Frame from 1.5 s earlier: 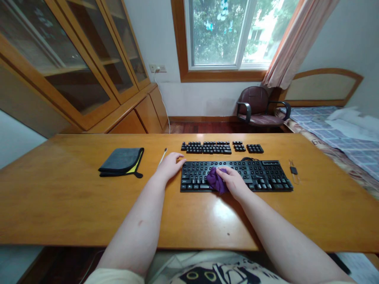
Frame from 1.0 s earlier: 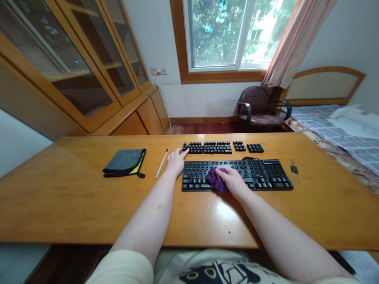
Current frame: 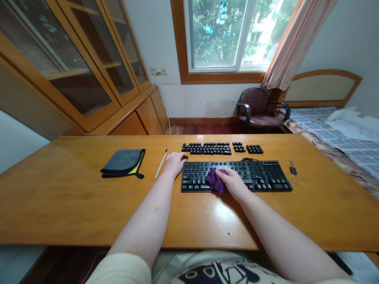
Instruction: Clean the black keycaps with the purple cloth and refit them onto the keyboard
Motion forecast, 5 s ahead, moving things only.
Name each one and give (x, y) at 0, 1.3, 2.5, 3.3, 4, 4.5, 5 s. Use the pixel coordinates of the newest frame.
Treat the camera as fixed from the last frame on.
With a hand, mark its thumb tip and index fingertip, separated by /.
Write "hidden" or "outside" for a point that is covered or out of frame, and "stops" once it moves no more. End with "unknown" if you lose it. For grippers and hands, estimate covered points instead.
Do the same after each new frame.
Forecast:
black keycap: (185, 158) (215, 175) (213, 171) (214, 175) (214, 173) stops
left hand: (186, 160)/(187, 157) (215, 178)/(214, 174) (214, 175)/(214, 167) (215, 176)/(215, 172) (217, 178)/(215, 169) (213, 175)/(211, 165) (213, 176)/(212, 165)
right hand: (216, 171)/(214, 173) (218, 177)/(218, 175) (219, 174)/(218, 172) (217, 176)/(216, 174) (219, 173)/(218, 172) (229, 165)/(219, 165) (218, 174)/(211, 168)

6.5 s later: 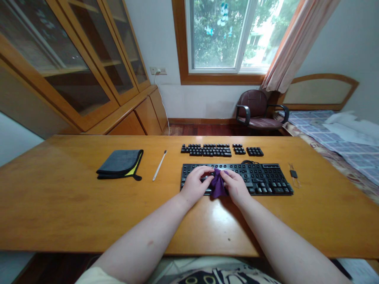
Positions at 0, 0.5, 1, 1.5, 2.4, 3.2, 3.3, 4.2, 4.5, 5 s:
black keycap: (212, 174) (209, 173) (200, 168) (196, 171) (194, 175) (193, 177) stops
left hand: (212, 177)/(214, 171) (208, 175)/(212, 170) (200, 170)/(204, 163) (197, 171)/(200, 168) (193, 175)/(197, 173) (192, 178)/(196, 177) (192, 178)/(195, 178) (191, 181)/(194, 178) (191, 181)/(193, 179) (193, 178)/(193, 179)

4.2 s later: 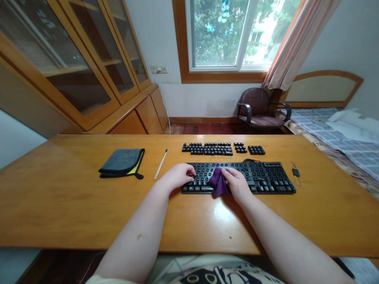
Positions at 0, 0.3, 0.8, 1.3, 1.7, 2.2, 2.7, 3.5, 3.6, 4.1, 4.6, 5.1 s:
black keycap: hidden hidden hidden (190, 152) (190, 152) (190, 152) (191, 152) (188, 153) (194, 155) (215, 173) stops
left hand: (192, 179)/(195, 177) (192, 180)/(194, 178) (194, 176)/(194, 177) (194, 177)/(197, 162) (194, 170)/(196, 161) (187, 153)/(188, 151) (190, 154)/(192, 151) (188, 155)/(189, 154) (193, 157)/(195, 155) (214, 175)/(215, 170) stops
right hand: (222, 170)/(221, 177) (222, 170)/(221, 177) (222, 170)/(221, 177) (221, 170)/(220, 176) (221, 170)/(219, 176) (220, 169)/(219, 176) (220, 169)/(219, 176) (221, 169)/(219, 175) (221, 169)/(218, 172) (220, 175)/(214, 167) (215, 179)/(213, 171) (216, 179)/(214, 175)

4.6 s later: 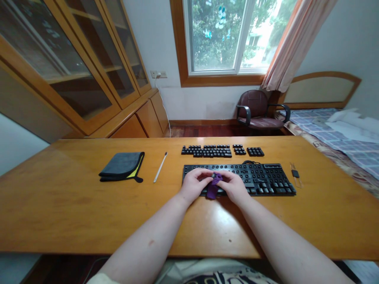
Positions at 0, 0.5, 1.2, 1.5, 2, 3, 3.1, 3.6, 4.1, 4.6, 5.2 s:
right hand: (214, 181)/(213, 173) (215, 181)/(214, 177) (219, 179)/(216, 176) (218, 178)/(215, 176) (218, 178)/(216, 176) (218, 180)/(214, 175) (218, 180)/(214, 175) (220, 178)/(217, 176) (221, 174)/(216, 170) (214, 182)/(212, 176) (216, 180)/(214, 179)

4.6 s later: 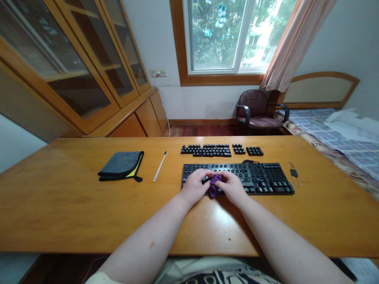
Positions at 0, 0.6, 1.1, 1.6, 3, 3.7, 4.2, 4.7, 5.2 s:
black keycap: (211, 178) (211, 180) (213, 176) (213, 176) (199, 172) (198, 172) (197, 171) (197, 172) (198, 176)
left hand: (210, 180)/(215, 174) (211, 183)/(218, 176) (213, 179)/(213, 172) (212, 178)/(212, 172) (197, 173)/(202, 171) (197, 174)/(202, 171) (195, 171)/(201, 169) (196, 172)/(202, 169) (197, 177)/(203, 174)
right hand: (213, 181)/(211, 175) (216, 180)/(214, 179) (218, 175)/(217, 175) (216, 178)/(215, 177) (219, 173)/(218, 172) stops

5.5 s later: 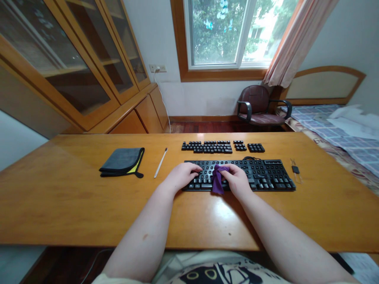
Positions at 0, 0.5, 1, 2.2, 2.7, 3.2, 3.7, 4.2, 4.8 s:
black keycap: hidden hidden (191, 148) (191, 148) (191, 148) (191, 148) (193, 148) (194, 152) (210, 168)
left hand: (197, 174)/(203, 170) (197, 175)/(203, 173) (196, 176)/(203, 173) (199, 169)/(196, 160) (200, 173)/(196, 160) (185, 154)/(187, 153) (196, 151)/(196, 150) (194, 155)/(195, 153) (209, 170)/(210, 165)

